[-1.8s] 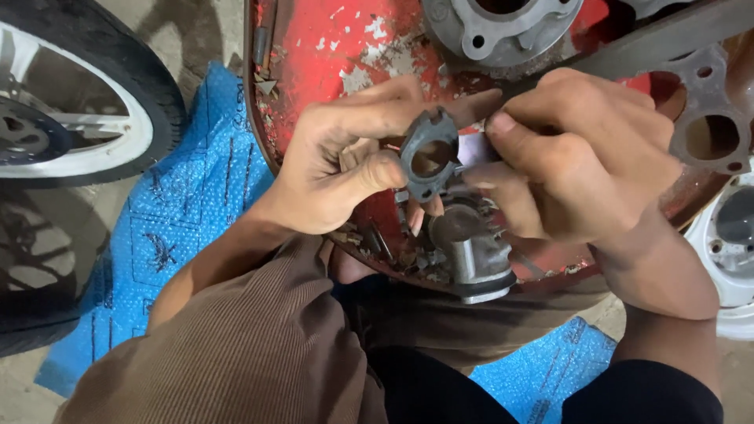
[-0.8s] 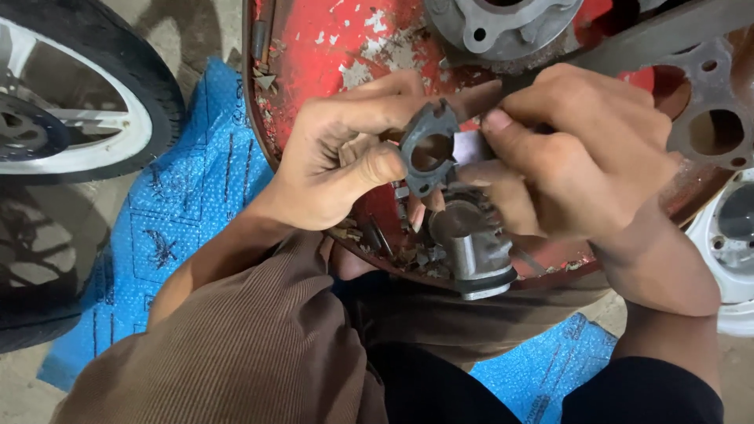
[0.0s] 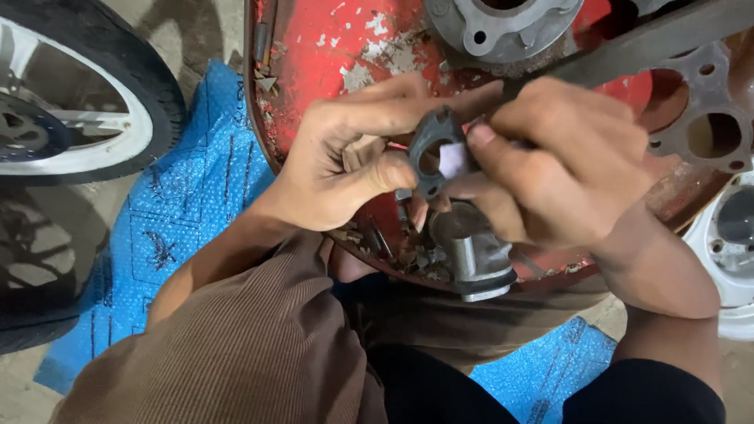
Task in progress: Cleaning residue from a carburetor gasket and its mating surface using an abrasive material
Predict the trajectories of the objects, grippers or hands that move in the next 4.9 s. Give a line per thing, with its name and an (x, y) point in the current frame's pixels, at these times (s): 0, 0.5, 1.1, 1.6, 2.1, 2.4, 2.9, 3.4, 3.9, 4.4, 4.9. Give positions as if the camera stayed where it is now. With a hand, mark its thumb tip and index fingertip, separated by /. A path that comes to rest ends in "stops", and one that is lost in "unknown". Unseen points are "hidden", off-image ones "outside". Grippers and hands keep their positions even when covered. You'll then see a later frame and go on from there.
small folded purple sandpaper: (456, 159) (495, 119) (457, 151) (460, 147) (457, 154) (461, 157) (460, 165) (449, 174) (449, 174) (449, 172) (446, 178)
left hand: (419, 175)/(469, 102) (420, 185)/(448, 91) (433, 190)/(449, 108) (427, 168)/(448, 109) (431, 170)/(452, 110) (429, 173)/(447, 111) (440, 185)/(445, 114) (431, 182)/(442, 127) (435, 184)/(445, 124) (438, 195)/(451, 121) (431, 187)/(451, 123)
right hand: (451, 167)/(478, 141) (495, 138)/(512, 105) (458, 168)/(475, 146) (456, 152)/(490, 150) (457, 156)/(489, 150) (454, 153)/(501, 147) (448, 170)/(490, 159) (439, 185)/(482, 168) (442, 179)/(484, 170) (436, 186)/(479, 170) (445, 196)/(481, 176)

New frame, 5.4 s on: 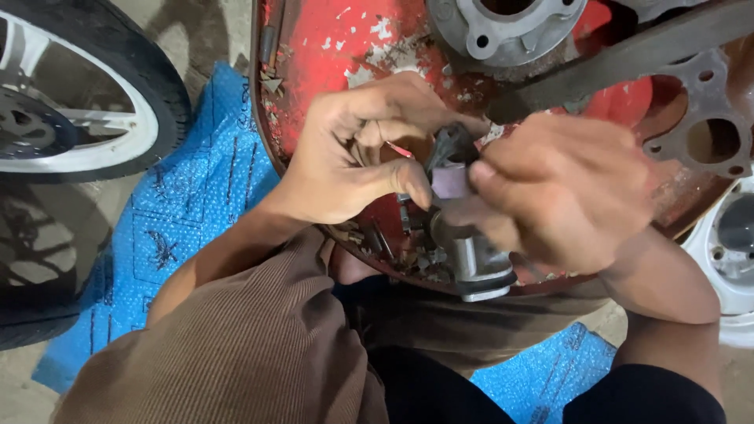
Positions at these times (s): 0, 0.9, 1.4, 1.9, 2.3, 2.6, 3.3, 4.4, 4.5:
small folded purple sandpaper: (450, 181) (449, 171) (448, 167) (446, 174) (460, 154) (449, 169) (460, 150) (463, 148) (456, 152)
left hand: (435, 184)/(453, 124) (428, 173)/(441, 119) (433, 181)/(444, 122) (433, 176)/(451, 121) (432, 177)/(442, 121) (432, 175)/(437, 124) (431, 174)/(435, 127) (443, 192)/(457, 116) (445, 189)/(455, 112)
right hand: (464, 217)/(485, 182) (442, 179)/(480, 176) (444, 182)/(475, 167) (445, 193)/(475, 173) (454, 156)/(493, 155) (446, 168)/(473, 163) (449, 167)/(494, 156) (468, 142)/(489, 137) (466, 142)/(488, 138)

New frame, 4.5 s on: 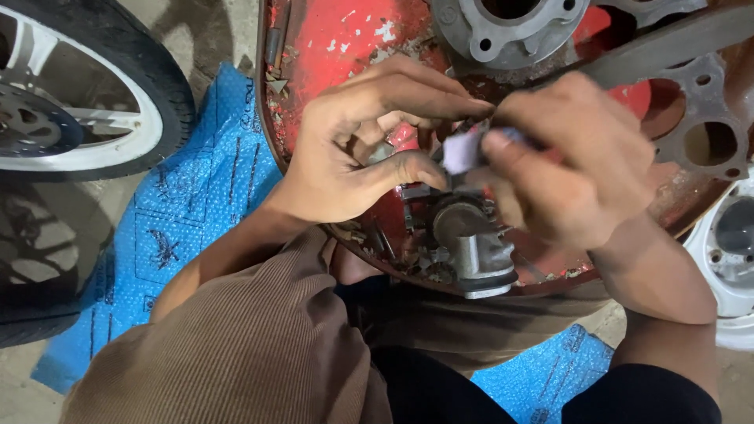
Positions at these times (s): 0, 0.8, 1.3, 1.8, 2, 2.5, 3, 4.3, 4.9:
dark gray carburetor gasket: (455, 160) (450, 135) (449, 142) (464, 131) (439, 112) (437, 87) (430, 78) (428, 87) (434, 90)
small folded purple sandpaper: (463, 151) (497, 113) (512, 156) (543, 153) (530, 119) (507, 107) (453, 125) (462, 108) (455, 116)
left hand: (452, 187)/(464, 111) (451, 182)/(452, 97) (431, 181)/(423, 110) (443, 166)/(451, 53) (428, 126)/(440, 89) (411, 95)/(415, 76) (408, 96)/(382, 101) (409, 95)/(374, 105) (417, 97)/(381, 111)
right hand: (473, 141)/(496, 137) (511, 113)/(531, 108) (454, 168)/(497, 113) (476, 144)/(480, 78) (462, 139)/(490, 62) (513, 137)/(480, 60) (426, 131)/(467, 99) (431, 109)/(492, 94) (419, 134)/(481, 99)

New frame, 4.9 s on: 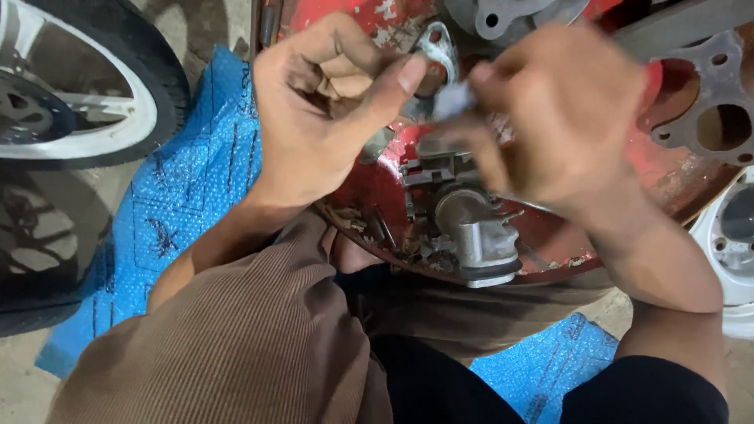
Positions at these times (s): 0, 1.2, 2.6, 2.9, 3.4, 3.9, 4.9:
dark gray carburetor gasket: (431, 71) (430, 72) (426, 88) (420, 91) (416, 102) (422, 107) (428, 107)
small folded purple sandpaper: (454, 100) (444, 110) (453, 99) (458, 93) (450, 104) (458, 104) (517, 79)
left hand: (413, 79)/(375, 94) (410, 82)/(379, 91) (418, 85)/(415, 71) (413, 77)/(407, 73) (413, 84)/(406, 81) (420, 88)/(410, 91) (449, 167)/(449, 52)
right hand: (416, 120)/(481, 81) (411, 131)/(481, 93) (416, 106)/(495, 87) (414, 109)/(492, 78) (412, 123)/(482, 86) (427, 115)/(485, 92) (460, 103)/(476, 86)

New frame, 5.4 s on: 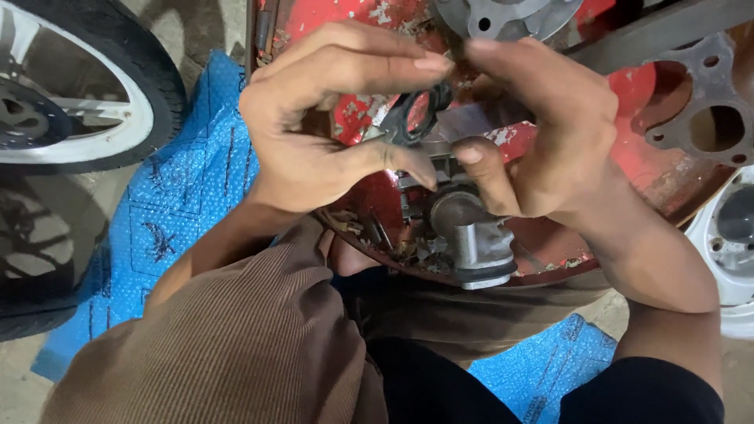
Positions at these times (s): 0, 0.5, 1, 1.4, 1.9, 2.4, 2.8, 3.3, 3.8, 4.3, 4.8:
small folded purple sandpaper: (481, 118) (454, 136) (466, 111) (450, 139) (456, 125) (464, 120) (460, 134) (457, 141) (454, 145) (511, 103) (472, 101)
left hand: (443, 174)/(429, 72) (448, 183)/(429, 79) (436, 172)/(401, 77) (434, 171)/(396, 82) (430, 169)/(403, 66) (435, 161)/(430, 58) (437, 166)/(431, 65) (436, 165)/(433, 65) (439, 171)/(441, 66) (426, 155)/(428, 63) (435, 154)/(425, 59)
right hand: (454, 137)/(475, 43) (442, 155)/(464, 123) (456, 115)/(488, 85) (445, 153)/(461, 114) (457, 136)/(474, 102) (461, 129)/(479, 97) (463, 145)/(475, 110) (462, 154)/(474, 118) (448, 151)/(479, 125) (530, 89)/(523, 83) (463, 102)/(485, 105)

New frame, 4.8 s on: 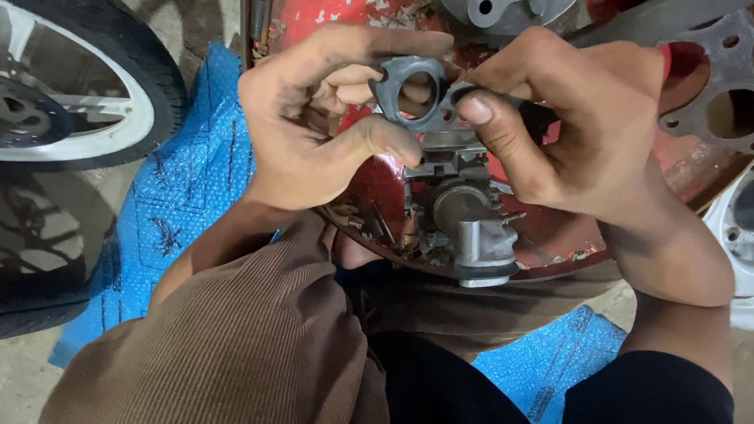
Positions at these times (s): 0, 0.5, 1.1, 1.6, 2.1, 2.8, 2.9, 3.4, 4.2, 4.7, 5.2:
small folded purple sandpaper: (469, 92) (469, 94) (457, 105) (455, 110) (455, 111) (463, 99) (469, 88) (472, 87) (478, 76) (482, 78) (467, 95)
left hand: (430, 148)/(416, 49) (431, 150)/(424, 48) (430, 147)/(420, 47) (432, 158)/(415, 57) (425, 164)/(394, 59) (425, 158)/(386, 63) (427, 158)/(386, 65) (438, 158)/(392, 74) (434, 160)/(388, 78) (435, 165)/(390, 77) (434, 158)/(389, 74)
right hand: (460, 93)/(483, 95) (462, 97)/(485, 111) (453, 105)/(483, 121) (457, 110)/(477, 121) (458, 112)/(483, 130) (462, 102)/(485, 123) (462, 93)/(493, 118) (471, 88)/(492, 116) (480, 77)/(500, 110) (485, 79)/(504, 110) (467, 97)/(491, 126)

